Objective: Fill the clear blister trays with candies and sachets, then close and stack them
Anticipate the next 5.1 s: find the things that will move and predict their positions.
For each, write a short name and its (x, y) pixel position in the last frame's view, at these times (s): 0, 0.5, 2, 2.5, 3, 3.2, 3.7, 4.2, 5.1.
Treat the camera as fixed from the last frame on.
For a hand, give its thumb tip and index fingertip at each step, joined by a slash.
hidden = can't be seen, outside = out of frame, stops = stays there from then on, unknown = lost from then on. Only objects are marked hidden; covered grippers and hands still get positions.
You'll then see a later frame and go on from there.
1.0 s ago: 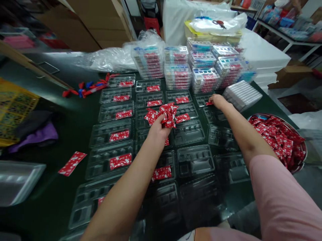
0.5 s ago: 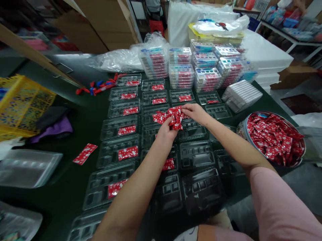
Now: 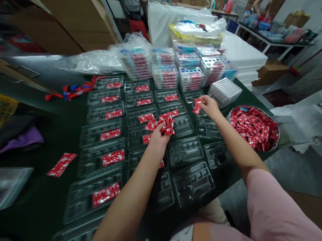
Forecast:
bunch of red sachets: (163, 124) (161, 125) hidden hidden hidden (153, 135) (147, 144) (134, 169) (144, 173)
red sachet: (197, 106) (213, 107) (209, 113) stops
red sachet: (173, 114) (173, 114) (169, 115) (178, 110) stops
red sachet: hidden hidden hidden hidden hidden hidden (187, 128) (174, 131) (182, 130)
right hand: (199, 106)/(197, 101) (216, 106)/(216, 104) (173, 117)/(167, 114) (179, 111)/(177, 112) (159, 130)/(159, 128) (161, 136)/(161, 132) (191, 126)/(187, 127) (171, 135)/(168, 132) (187, 146)/(185, 138)

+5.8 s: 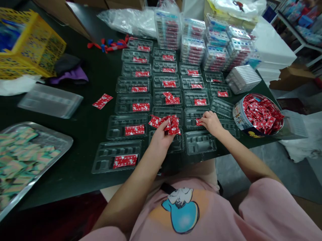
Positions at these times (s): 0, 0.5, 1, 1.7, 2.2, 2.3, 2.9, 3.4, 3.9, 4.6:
bunch of red sachets: (168, 124) (157, 126) (165, 126) (198, 132) (187, 131) (184, 130) (179, 130) (177, 130) (177, 127) (175, 128)
red sachet: (169, 96) (167, 96) (216, 111) (229, 132) stops
red sachet: hidden hidden hidden hidden (217, 134) (217, 138) (207, 144) (203, 147) stops
red sachet: hidden hidden hidden hidden (201, 136) (202, 141) (202, 141) (200, 143) (226, 108) (223, 107)
left hand: (169, 120)/(166, 119) (158, 122)/(154, 121) (167, 122)/(163, 120) (201, 129)/(196, 127) (192, 128)/(189, 126) (190, 128)/(187, 126) (185, 128)/(181, 125) (184, 127)/(180, 124) (184, 126)/(181, 122) (181, 127)/(177, 123)
right hand: (200, 123)/(200, 123) (166, 99)/(167, 95) (218, 113)/(215, 114) (214, 144)/(213, 137) (216, 138)/(215, 139) (218, 140)/(214, 141) (210, 142)/(208, 142) (199, 144)/(196, 142) (227, 107)/(225, 106) (221, 111)/(218, 108)

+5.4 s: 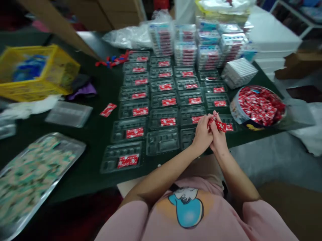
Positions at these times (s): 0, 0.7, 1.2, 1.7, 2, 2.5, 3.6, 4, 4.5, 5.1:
red sachet: hidden hidden (193, 125) (170, 144) (171, 145) (168, 144) (178, 145) stops
red sachet: (108, 110) (108, 110) (108, 110) (108, 110) (108, 110) (108, 110) (108, 110) (107, 117) (170, 80) hidden
left hand: (212, 128)/(213, 118) (275, 102)/(255, 94) (183, 170)/(190, 166) (154, 184)/(160, 179) (155, 178)/(159, 168) (162, 165)/(163, 155) (73, 226)/(71, 216) (71, 224)/(69, 214) (81, 214)/(80, 204) (85, 209)/(86, 199)

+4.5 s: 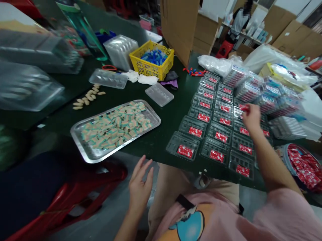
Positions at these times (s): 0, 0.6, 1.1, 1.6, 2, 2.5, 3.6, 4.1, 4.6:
metal tray of candies: (116, 129) (116, 129) (116, 129) (122, 130) (134, 137) (134, 136) (136, 136) (134, 136) (132, 136)
left hand: (152, 168)/(152, 160) (160, 167)/(160, 159) (94, 169)/(75, 169) (102, 159)/(97, 158) (122, 168)/(118, 165) (116, 176)/(106, 173) (109, 165)/(108, 163) (118, 181)/(118, 179) (150, 186)/(143, 180)

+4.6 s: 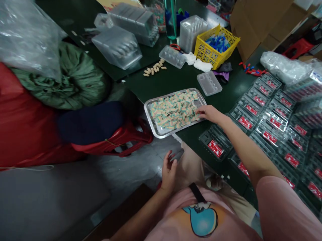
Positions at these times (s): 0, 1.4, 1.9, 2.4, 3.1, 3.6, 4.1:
left hand: (175, 160)/(170, 152) (190, 166)/(190, 156) (190, 152)/(190, 146) (190, 118)/(191, 117) (194, 121)/(192, 118) (192, 121)/(191, 119) (193, 120)/(192, 114)

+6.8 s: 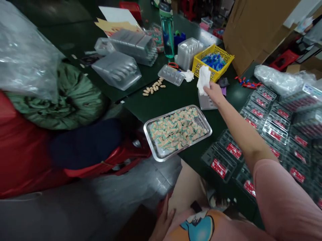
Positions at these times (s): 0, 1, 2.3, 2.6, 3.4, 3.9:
white tissue: (204, 80) (206, 170) (202, 165) (200, 163) (201, 164) (206, 163)
right hand: (201, 87)/(200, 86) (210, 174)/(210, 176) (207, 167)/(209, 157) (211, 160)/(210, 153) (211, 162)/(211, 152) (218, 153)/(220, 144)

